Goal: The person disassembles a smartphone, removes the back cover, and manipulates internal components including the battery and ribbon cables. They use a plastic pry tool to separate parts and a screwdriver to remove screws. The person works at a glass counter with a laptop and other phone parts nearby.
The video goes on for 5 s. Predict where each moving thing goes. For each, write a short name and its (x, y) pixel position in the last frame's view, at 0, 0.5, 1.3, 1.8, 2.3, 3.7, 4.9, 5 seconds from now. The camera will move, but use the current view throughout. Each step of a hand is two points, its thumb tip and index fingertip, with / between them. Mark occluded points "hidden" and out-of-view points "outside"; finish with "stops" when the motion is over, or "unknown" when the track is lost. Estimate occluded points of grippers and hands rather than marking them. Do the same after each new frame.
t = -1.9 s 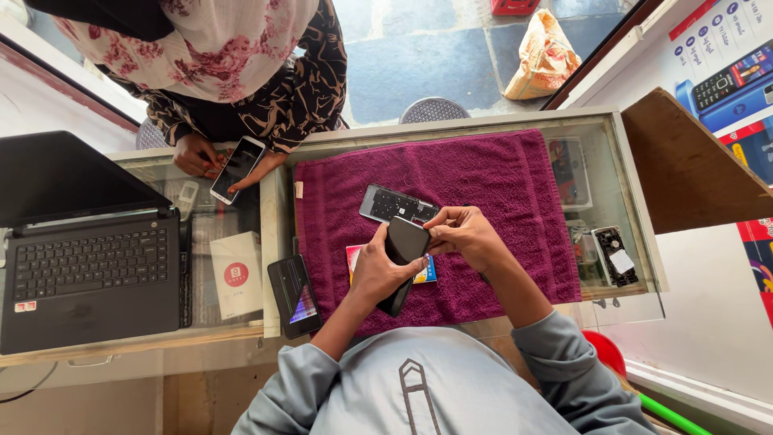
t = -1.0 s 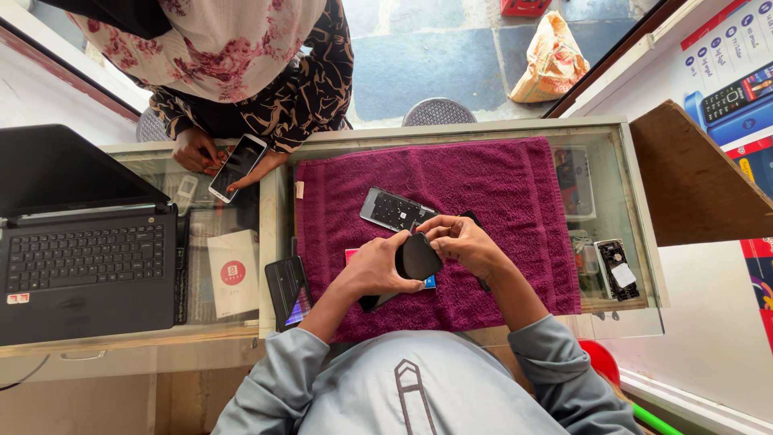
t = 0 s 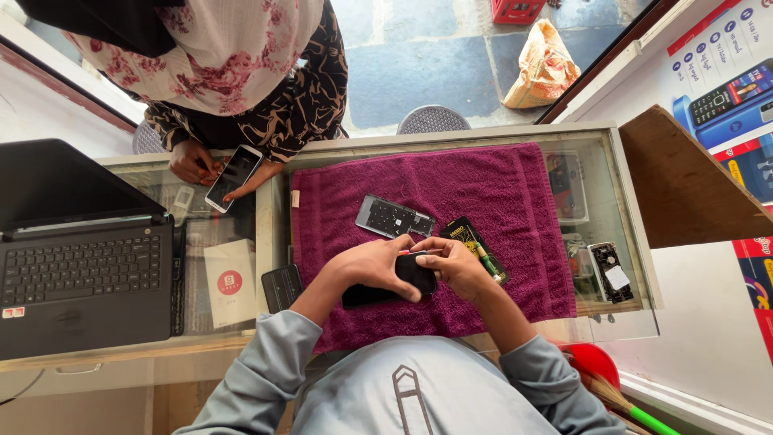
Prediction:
black smartphone with yellow-white battery: (393, 280) (403, 237) (384, 233) (383, 232) (383, 236) (385, 242) (392, 256) (392, 256)
left hand: (413, 298)/(407, 254) (365, 228)/(344, 217) (397, 228)/(364, 217) (398, 228)/(363, 217) (405, 242)/(362, 213) (400, 248)/(364, 218) (415, 265)/(372, 227) (415, 265)/(374, 229)
right hand: (421, 259)/(415, 251) (439, 247)/(440, 235) (421, 265)/(417, 253) (421, 263)/(417, 251) (419, 274)/(415, 255) (410, 255)/(406, 249) (409, 240)/(407, 203) (408, 240)/(404, 205)

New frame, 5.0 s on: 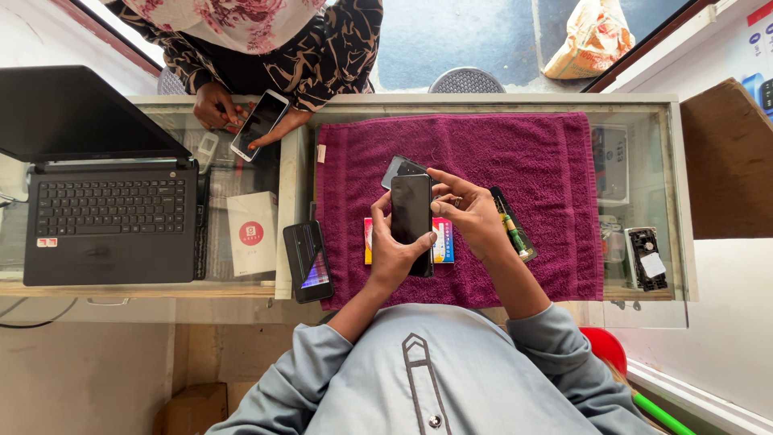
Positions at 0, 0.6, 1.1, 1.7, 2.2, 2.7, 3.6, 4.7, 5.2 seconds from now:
black smartphone with yellow-white battery: (412, 222) (414, 224) (417, 225) (419, 230) (421, 228) (422, 231) (427, 231) (410, 226) (413, 232)
left hand: (435, 234)/(396, 193) (438, 233)/(398, 196) (441, 237)/(400, 194) (442, 244)/(405, 199) (433, 254)/(407, 195) (432, 256)/(411, 198) (429, 253)/(425, 196) (392, 208)/(439, 207) (397, 199)/(443, 208)
right hand: (431, 208)/(430, 170) (432, 210)/(429, 173) (437, 198)/(437, 169) (446, 189)/(442, 181) (454, 193)/(451, 191) (453, 199)/(436, 187) (444, 183)/(433, 184) (432, 185)/(427, 178) (418, 168)/(428, 179)

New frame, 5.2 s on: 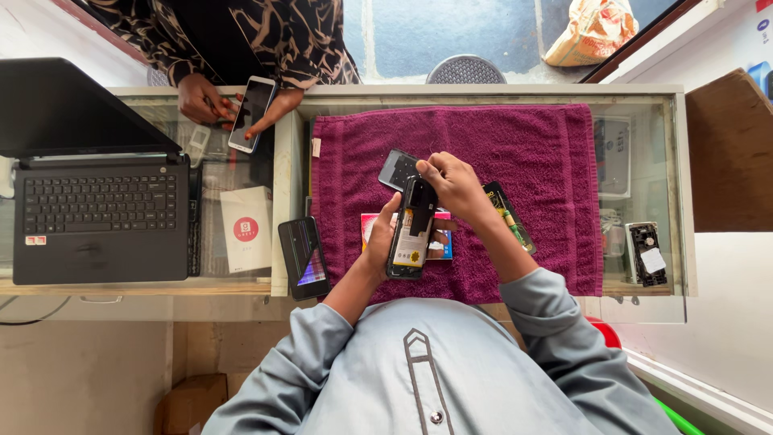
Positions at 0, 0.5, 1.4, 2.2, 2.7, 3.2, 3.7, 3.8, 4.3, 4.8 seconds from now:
black plastic phone back frame: (418, 217) (422, 223) (423, 225) (421, 222) (423, 224) (427, 227) (429, 229) (429, 229) (436, 228) (437, 227)
right hand: (418, 162)/(427, 173) (418, 155)/(432, 187) (415, 163)/(431, 190) (415, 164)/(422, 178) (416, 190)/(417, 175) (417, 206)/(409, 175) (422, 207)/(411, 176) (419, 204)/(407, 173) (423, 203)/(420, 171) (424, 202)/(418, 170)

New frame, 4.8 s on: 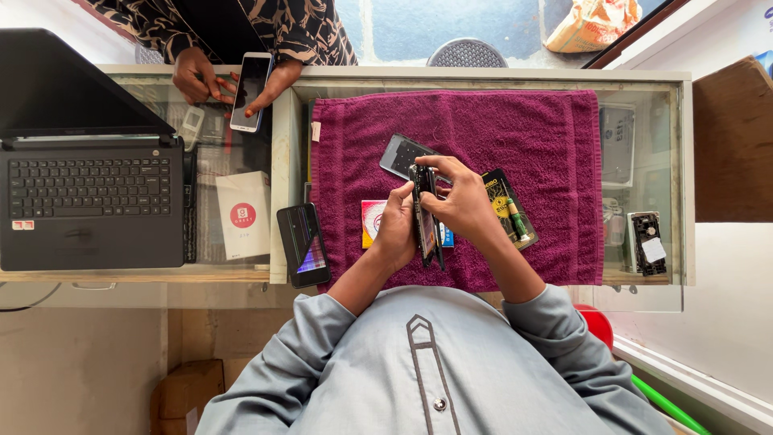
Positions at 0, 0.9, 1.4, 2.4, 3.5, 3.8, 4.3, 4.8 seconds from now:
black smartphone with yellow-white battery: (423, 217) (420, 218) (419, 216) (396, 211) (420, 233) (421, 233) (418, 230) (430, 232)
black plastic phone back frame: (437, 220) (437, 218) (436, 217) (481, 190) stops
left hand: (407, 180)/(444, 188) (407, 184)/(431, 177) (404, 181)/(435, 185) (365, 177)/(411, 168) (428, 229)/(438, 213) (431, 230)/(441, 217) (426, 227)/(447, 188) (440, 232)/(459, 197)
right hand: (424, 194)/(418, 161) (420, 199)/(412, 162) (422, 187)/(419, 155) (491, 151)/(484, 148) (447, 213)/(443, 193) (446, 211)/(444, 193) (567, 344)/(599, 317) (499, 351)/(522, 361)

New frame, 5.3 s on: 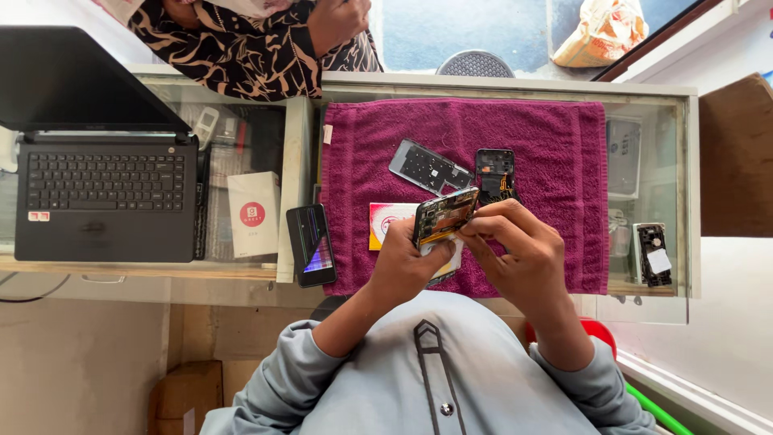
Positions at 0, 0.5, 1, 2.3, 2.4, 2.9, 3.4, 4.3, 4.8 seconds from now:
black smartphone with yellow-white battery: (442, 232) (442, 226) (437, 227) (424, 224) (424, 223) (422, 219) (417, 218) (420, 220) (422, 223)
left hand: (454, 244)/(460, 228) (453, 244)/(457, 230) (449, 242)/(457, 222) (374, 175)/(436, 177) (372, 175)/(436, 174) (370, 176)/(431, 168) (360, 182)/(426, 167) (434, 212)/(432, 173) (445, 213)/(440, 184)
right hand: (458, 232)/(468, 225) (457, 228)/(461, 218) (455, 226)/(462, 217) (466, 230)/(476, 232) (458, 237)/(463, 237) (456, 240)/(459, 240) (457, 232)/(465, 236) (457, 225)/(456, 225) (452, 223)/(458, 226)

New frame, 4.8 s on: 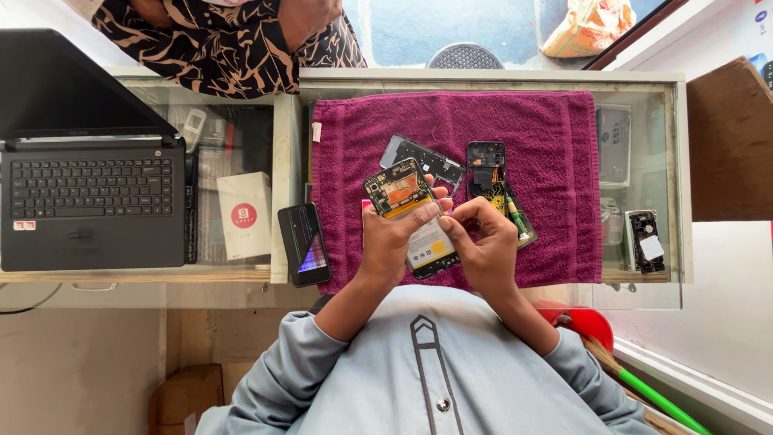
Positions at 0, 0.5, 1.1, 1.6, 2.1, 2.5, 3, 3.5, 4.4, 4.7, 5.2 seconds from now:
black smartphone with yellow-white battery: (413, 219) (412, 220) (413, 224) (412, 221) (413, 221) (410, 218) (409, 217) (429, 215) (470, 258) (462, 259) (420, 257)
left hand: (435, 207)/(430, 179) (389, 192)/(428, 178) (368, 199)/(426, 182) (370, 202)/(422, 185) (353, 189)/(422, 177) (345, 186)/(411, 174) (349, 186)/(412, 174) (346, 191)/(435, 175) (448, 240)/(477, 235) (444, 242)/(449, 212) (414, 223)/(434, 212)
right hand: (443, 218)/(449, 220) (446, 212)/(452, 211) (427, 217)/(444, 201) (436, 197)/(437, 191) (451, 202)/(454, 200) (439, 218)/(442, 205) (443, 212)/(446, 213) (467, 205)/(474, 207) (479, 243)/(484, 252) (457, 253)/(475, 256) (414, 244)/(412, 251)

